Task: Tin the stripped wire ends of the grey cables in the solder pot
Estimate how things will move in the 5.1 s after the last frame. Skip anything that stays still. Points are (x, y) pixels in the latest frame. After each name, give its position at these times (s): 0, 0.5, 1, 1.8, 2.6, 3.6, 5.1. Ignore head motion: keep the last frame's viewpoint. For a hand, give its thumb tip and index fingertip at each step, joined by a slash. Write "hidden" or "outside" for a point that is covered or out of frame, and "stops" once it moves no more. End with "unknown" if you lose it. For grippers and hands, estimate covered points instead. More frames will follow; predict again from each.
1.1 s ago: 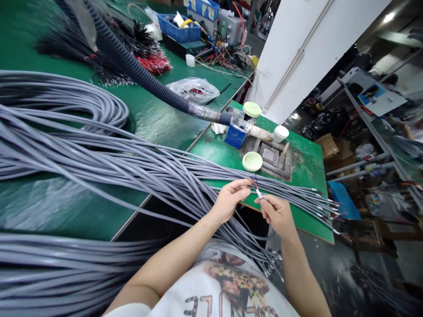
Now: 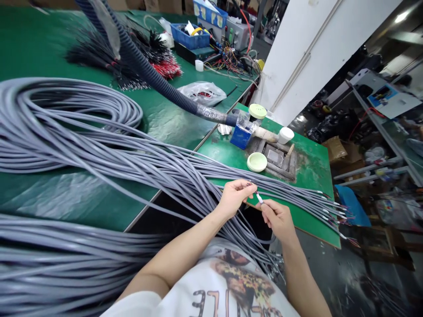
grey cable with stripped wire ends: (266, 211) (267, 210) (272, 211) (272, 218) (275, 220) (292, 166) (277, 179)
left hand: (257, 186)/(254, 190) (252, 181)/(256, 183) (262, 190)/(261, 186) (270, 198)/(266, 203) (260, 186)/(261, 178) (251, 188)/(257, 185) (256, 170)/(253, 173)
right hand: (262, 205)/(256, 208) (264, 205)/(258, 206) (270, 204)/(264, 204) (269, 207)/(263, 209) (267, 211)/(266, 201) (272, 150)/(270, 152) (260, 163)/(259, 160)

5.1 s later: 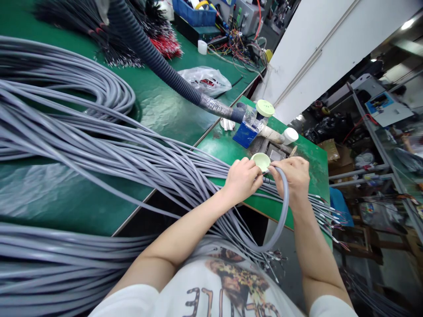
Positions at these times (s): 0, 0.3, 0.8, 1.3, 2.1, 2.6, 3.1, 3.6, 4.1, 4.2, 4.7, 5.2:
grey cable with stripped wire ends: (286, 187) (290, 187) (290, 177) (288, 177) (282, 190) (283, 189) (295, 182) (301, 171) (300, 167) (301, 167) (298, 163) (292, 163)
left hand: (263, 175)/(258, 177) (259, 175)/(254, 178) (246, 180)/(244, 182) (248, 178)/(248, 179) stops
right hand: (270, 169)/(268, 165) (273, 166)/(272, 164) (273, 155)/(272, 156) (271, 157)/(269, 155) (269, 172)/(263, 168) (270, 173)/(265, 167) (282, 165)/(279, 160) (291, 155)/(290, 152) (288, 151)/(288, 150) (289, 150)/(289, 149) (288, 147)/(287, 148) (283, 146)/(283, 147)

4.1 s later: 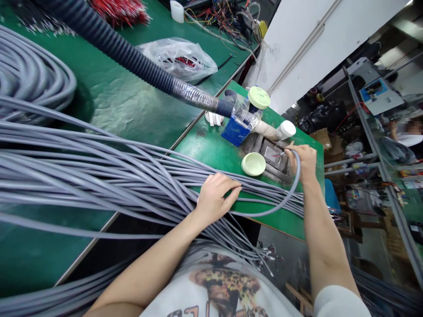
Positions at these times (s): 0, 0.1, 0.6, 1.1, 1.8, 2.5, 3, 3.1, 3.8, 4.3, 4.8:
grey cable with stripped wire ends: (299, 168) (299, 169) (296, 164) (290, 163) (286, 172) (299, 222) (269, 254) (269, 256) (269, 264) stops
left hand: (239, 189)/(240, 187) (239, 188)/(240, 187) (239, 189)/(241, 186) (239, 188)/(241, 186) (239, 188)/(240, 187) (253, 201)/(258, 200) (273, 241)/(271, 250) (275, 245)/(270, 254) (273, 236)/(267, 232) (268, 230)/(262, 226) (265, 228)/(259, 228)
right hand: (286, 151)/(285, 149) (287, 149)/(286, 148) (285, 146)/(285, 146) (280, 144)/(279, 145) (279, 151)/(278, 151) (287, 200)/(280, 193) (267, 252)/(263, 251) (264, 252)/(261, 254) (266, 249)/(260, 256) (267, 245)/(259, 248) (268, 243)/(260, 246)

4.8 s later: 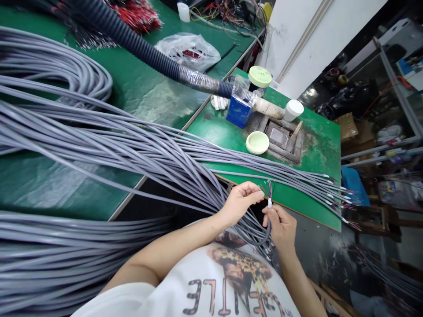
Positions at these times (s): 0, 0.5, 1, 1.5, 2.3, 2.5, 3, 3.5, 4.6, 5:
grey cable with stripped wire ends: (270, 224) (264, 229) (265, 233) (267, 237) hidden hidden hidden hidden hidden hidden
grey cable with stripped wire ends: (319, 201) (319, 201) (319, 201) (319, 201) (313, 213) (341, 228) (257, 209) (265, 222) stops
left hand: (265, 193)/(260, 195) (266, 204)/(265, 204) (273, 205)/(260, 210) (277, 206)/(267, 214) (278, 204)/(275, 202) (273, 219)/(270, 215) (256, 189)/(257, 190) (260, 190)/(259, 189) (261, 196)/(257, 197) (260, 194)/(254, 197)
right hand: (269, 209)/(263, 213) (263, 214)/(256, 221) (264, 219)/(257, 226) (267, 221)/(259, 229) (314, 215)/(304, 202) (339, 219)/(334, 203) (257, 229)/(252, 223) (264, 215)/(255, 223) (260, 201)/(260, 187) (259, 199)/(257, 192)

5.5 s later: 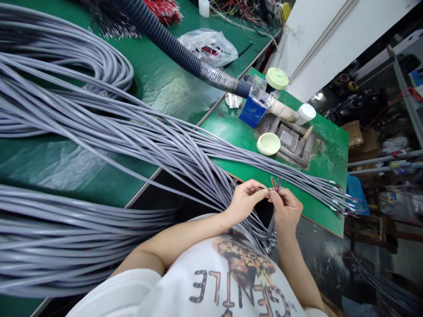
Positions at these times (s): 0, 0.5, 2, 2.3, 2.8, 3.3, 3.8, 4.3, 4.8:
grey cable with stripped wire ends: (274, 218) (288, 198) (308, 169) (304, 169) (310, 166) (299, 172) (309, 169) (303, 170) (297, 184)
left hand: (271, 191)/(267, 192) (283, 171)/(280, 173) (262, 173)/(264, 173) stops
right hand: (271, 191)/(269, 195) (284, 168)/(283, 173) (297, 137)/(299, 141) (294, 139)/(296, 141) (290, 133)/(295, 141) (274, 141)/(277, 147) (297, 135)/(299, 139) (293, 137)/(295, 140) (291, 160)/(293, 174)

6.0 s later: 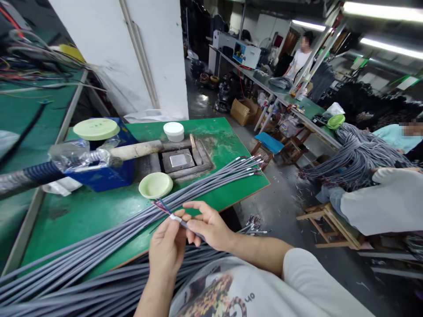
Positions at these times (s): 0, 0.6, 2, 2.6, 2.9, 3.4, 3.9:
grey cable with stripped wire ends: (194, 231) (197, 247) (178, 247) (170, 242) (172, 228) (180, 171) (169, 174)
left hand: (177, 219)/(181, 210) (190, 235)/(192, 233) (179, 229)/(184, 226) (160, 226)/(170, 221) (141, 231)/(152, 217) (122, 242)/(128, 232) (138, 234)/(142, 225)
right hand: (187, 225)/(182, 210) (172, 231)/(188, 231) (168, 216)/(172, 223) (184, 221)/(162, 226) (174, 222)/(154, 228) (148, 170)/(149, 168) (141, 173)/(141, 171)

